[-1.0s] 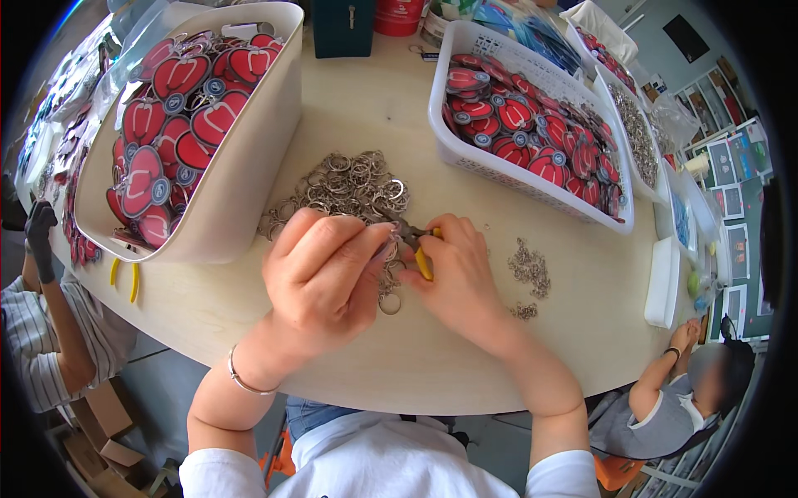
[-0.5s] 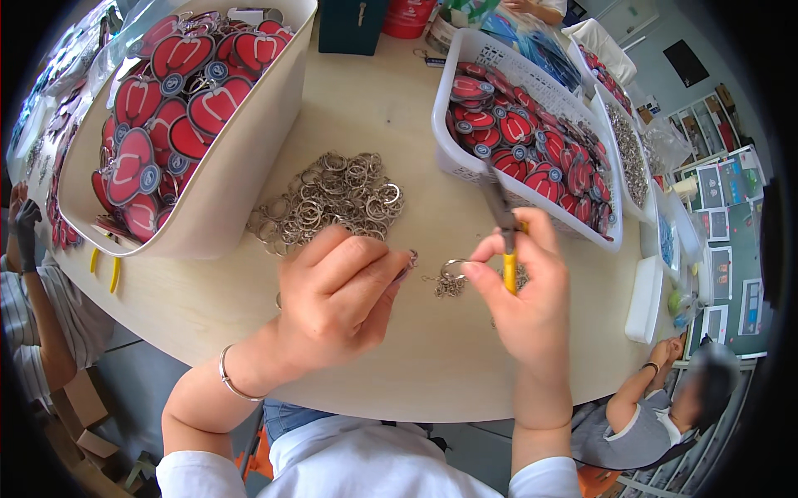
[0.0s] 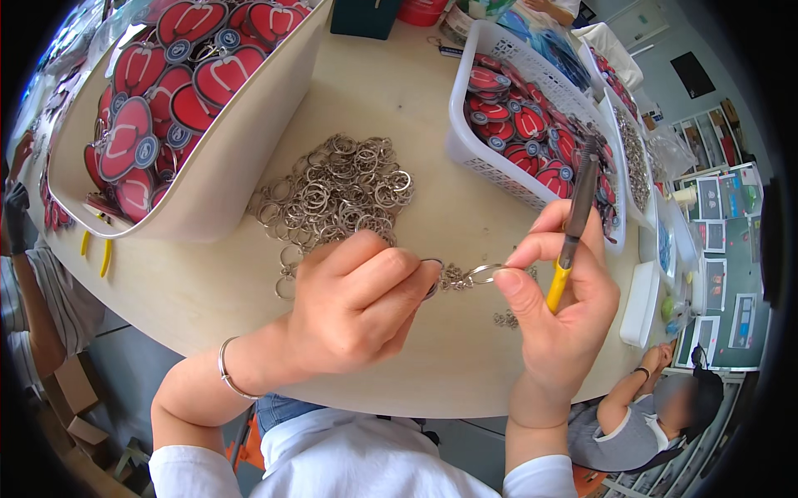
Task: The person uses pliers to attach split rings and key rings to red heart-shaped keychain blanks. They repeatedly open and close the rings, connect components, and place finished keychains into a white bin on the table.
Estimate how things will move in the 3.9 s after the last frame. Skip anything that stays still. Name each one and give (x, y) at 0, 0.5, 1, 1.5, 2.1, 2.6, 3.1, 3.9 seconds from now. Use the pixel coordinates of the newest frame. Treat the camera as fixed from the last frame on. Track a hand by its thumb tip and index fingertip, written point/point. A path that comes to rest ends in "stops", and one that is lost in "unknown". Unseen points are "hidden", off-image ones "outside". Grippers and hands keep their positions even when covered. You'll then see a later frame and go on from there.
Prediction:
yellow-handled pliers: (574, 230) (578, 225) (582, 224) (497, 332) (470, 339) (467, 349) (459, 347) (464, 353)
red heart-shaped keychain blank: (428, 276) (431, 279) (431, 279) (411, 294) (404, 297) (406, 301) (397, 298) (402, 303)
left hand: (397, 289)/(430, 266) (402, 297)/(427, 268) (403, 298)/(424, 270) (377, 305)/(427, 293) (367, 316)/(426, 297) (363, 323)/(426, 305) (365, 320)/(419, 302) (363, 329)/(423, 311)
right hand: (487, 272)/(514, 258) (490, 267)/(512, 258) (500, 264)/(521, 257) (454, 357)/(499, 343) (441, 354)/(479, 350) (441, 360)/(475, 359) (436, 356)/(464, 354) (440, 363)/(471, 360)

